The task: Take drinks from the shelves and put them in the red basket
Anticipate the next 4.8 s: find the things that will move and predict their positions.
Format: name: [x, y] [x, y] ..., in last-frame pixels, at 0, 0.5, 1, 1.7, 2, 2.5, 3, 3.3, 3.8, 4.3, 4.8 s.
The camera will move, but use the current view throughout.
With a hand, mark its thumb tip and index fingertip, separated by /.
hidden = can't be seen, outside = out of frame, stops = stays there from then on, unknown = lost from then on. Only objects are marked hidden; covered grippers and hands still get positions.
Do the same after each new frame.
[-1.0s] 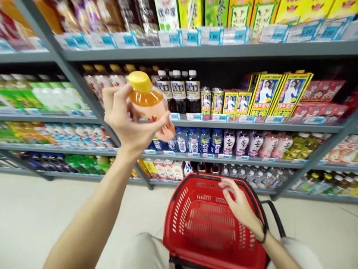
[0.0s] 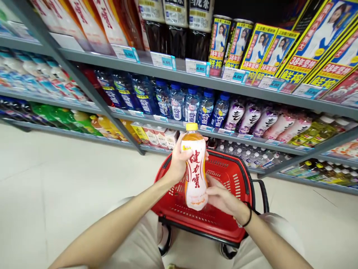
orange drink bottle with yellow cap: [195, 169] [194, 166] [197, 167] [198, 161] [201, 162] [194, 161] [195, 165] [199, 168] [214, 172] [225, 168] [206, 161]
left hand: [194, 151]/[199, 132] [203, 169]/[205, 147] [206, 181]/[207, 153] [181, 134]/[192, 136] [186, 140]/[192, 141] [176, 130]/[190, 134] [175, 133]/[200, 141] [179, 134]/[196, 137] [196, 144]/[201, 145] unknown
right hand: [203, 193]/[192, 181] [192, 195]/[194, 180] [191, 196]/[192, 179] [215, 166]/[193, 182] [220, 169]/[193, 178] [200, 187]/[210, 163] [203, 187]/[209, 163] [206, 182]/[193, 181] [223, 170]/[195, 182] [233, 161]/[207, 171] [210, 183]/[220, 159]

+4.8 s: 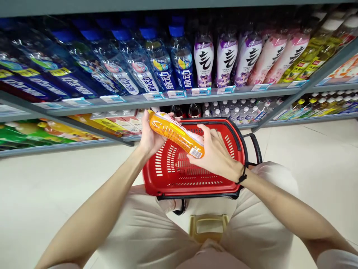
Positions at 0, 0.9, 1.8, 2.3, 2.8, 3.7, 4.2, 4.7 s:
orange drink bottle with yellow cap: [177, 134] [190, 144] [187, 144] [189, 144] [187, 145] [181, 148] stops
left hand: [146, 109]/[173, 116] [195, 142]/[189, 140] [189, 140]/[183, 140] [190, 141]/[185, 141] [186, 141]/[182, 140] [153, 140]/[147, 140] [108, 108]/[106, 113] unknown
right hand: [190, 156]/[196, 127] [213, 150]/[215, 146] [210, 151]/[212, 147] [212, 149]/[216, 145] [214, 147]/[217, 144] [226, 136]/[229, 136] [226, 136]/[223, 138] [217, 139]/[218, 134]

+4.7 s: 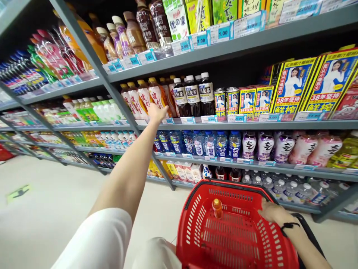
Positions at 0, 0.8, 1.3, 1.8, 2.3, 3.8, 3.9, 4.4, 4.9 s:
orange drink bottle with yellow cap: [178, 128] [221, 187] [224, 211] [216, 199] [216, 196] [216, 190] [216, 190] [212, 193] [218, 193]
right hand: [261, 208]/[262, 202] [230, 205]/[224, 194] [233, 227]/[220, 227] [218, 220]/[219, 209] [217, 227]/[224, 205] [225, 221]/[232, 197] [225, 220]/[232, 197] [223, 216]/[219, 210] [227, 219]/[239, 202]

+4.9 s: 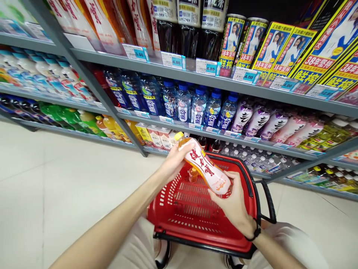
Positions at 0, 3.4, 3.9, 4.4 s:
orange drink bottle with yellow cap: [204, 165] [202, 182] stops
orange drink bottle with yellow cap: [106, 22] [106, 22] [106, 22] [142, 70]

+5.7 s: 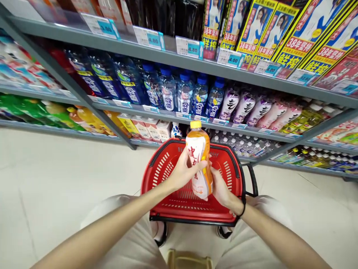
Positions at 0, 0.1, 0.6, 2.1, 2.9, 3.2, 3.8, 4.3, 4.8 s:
orange drink bottle with yellow cap: [199, 161] [200, 161] [190, 162] [185, 165] [188, 158] [186, 159] [185, 159] [184, 161] [182, 164]
left hand: [208, 163]/[201, 148] [206, 161]/[202, 147] [193, 154]/[200, 148] [181, 138]/[196, 137] [171, 128]/[179, 132] [172, 126]/[179, 129] [175, 128]/[178, 131] [174, 133]/[177, 132] [173, 131]/[179, 134]
right hand: [209, 164]/[194, 168] [209, 164]/[197, 167] [196, 193]/[188, 180] [200, 186]/[189, 204] [211, 171]/[194, 183] [207, 177]/[195, 177] [195, 188]/[197, 174] [194, 192]/[203, 168] [192, 195]/[192, 178]

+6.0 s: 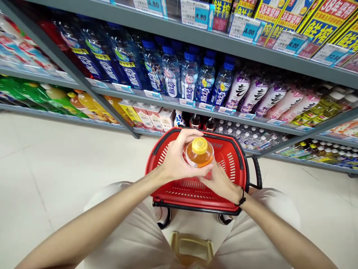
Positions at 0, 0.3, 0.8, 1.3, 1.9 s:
orange drink bottle with yellow cap: [199, 155] [192, 147] [191, 148] [189, 148] [188, 142]
left hand: [209, 167]/[202, 137] [194, 130]/[189, 123] [180, 113]/[190, 120] [172, 110]/[185, 117] [171, 110]/[184, 115]
right hand: [198, 175]/[201, 155] [197, 183]/[196, 156] [212, 167]/[193, 176] [205, 176]/[200, 160] [202, 174]/[211, 150]

